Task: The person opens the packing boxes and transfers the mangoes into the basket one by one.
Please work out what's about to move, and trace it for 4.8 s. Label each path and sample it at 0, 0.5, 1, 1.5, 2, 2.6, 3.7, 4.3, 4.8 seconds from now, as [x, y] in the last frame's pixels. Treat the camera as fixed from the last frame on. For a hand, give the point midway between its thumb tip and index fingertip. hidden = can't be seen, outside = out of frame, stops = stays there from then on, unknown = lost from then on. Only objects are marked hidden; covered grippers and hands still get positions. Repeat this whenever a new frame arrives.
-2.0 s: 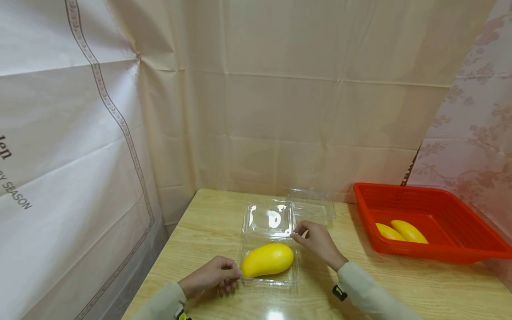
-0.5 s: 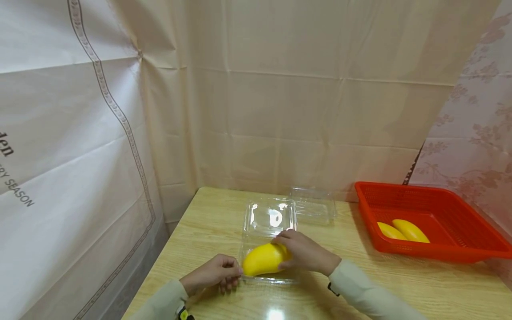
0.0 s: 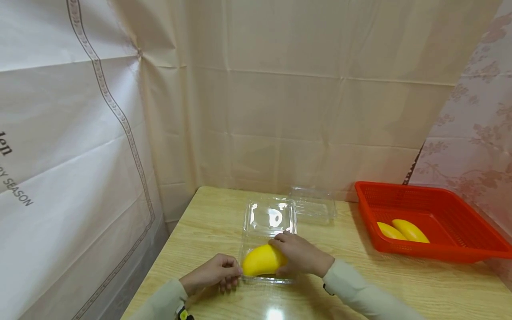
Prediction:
large yellow mango: [268, 260] [267, 259] [266, 260] [268, 253] [275, 245] [289, 235] [311, 221] [324, 214] [333, 209]
right hand: [273, 258] [272, 260] [272, 261] [275, 255] [283, 246] [297, 235] [319, 223] [332, 217] [340, 213]

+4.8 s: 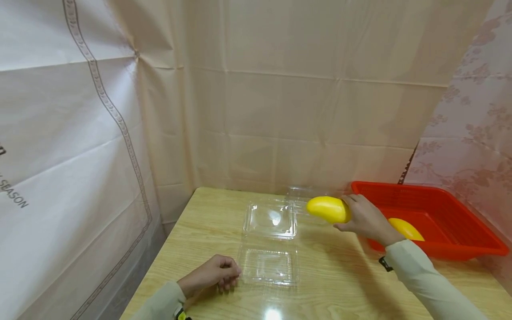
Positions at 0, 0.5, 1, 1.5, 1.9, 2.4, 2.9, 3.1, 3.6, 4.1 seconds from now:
large yellow mango: [330, 209] [339, 206] [350, 204] [361, 200] [367, 200] [378, 202] [386, 202] [390, 204] [398, 207] [406, 210]
right hand: [337, 213] [346, 210] [357, 209] [367, 208] [374, 209] [383, 212] [393, 214] [396, 215] [407, 219] [415, 223]

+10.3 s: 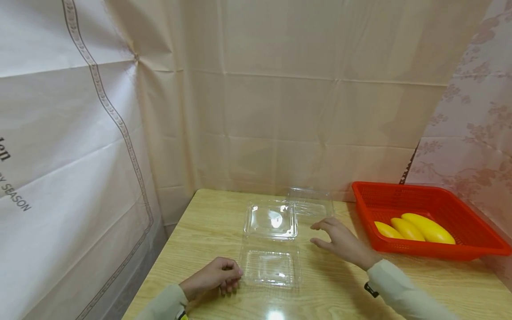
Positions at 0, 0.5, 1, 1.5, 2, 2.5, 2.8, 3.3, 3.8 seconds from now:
clear plastic clamshell box: [271, 245] [271, 245] [270, 246] [270, 245] [270, 246] [271, 249] [270, 256] [270, 263] [270, 261]
right hand: [312, 235] [305, 239] [298, 242] [296, 238] [297, 235] [300, 239] [302, 244] [301, 251] [301, 254]

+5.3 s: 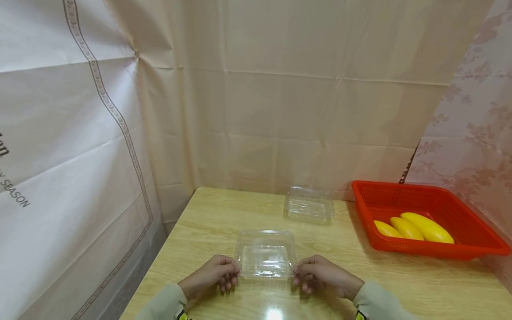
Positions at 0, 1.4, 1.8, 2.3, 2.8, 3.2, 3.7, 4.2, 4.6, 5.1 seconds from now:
clear plastic clamshell box: [266, 254] [267, 252] [267, 253] [266, 252] [265, 245] [262, 236] [259, 220] [256, 210] [253, 204] hidden
left hand: [240, 274] [241, 273] [241, 273] [241, 272] [240, 263] [238, 252] [235, 234] [233, 217] [231, 212] unknown
right hand: [295, 275] [295, 272] [295, 273] [295, 273] [293, 266] [289, 253] [283, 234] [278, 223] [273, 218] unknown

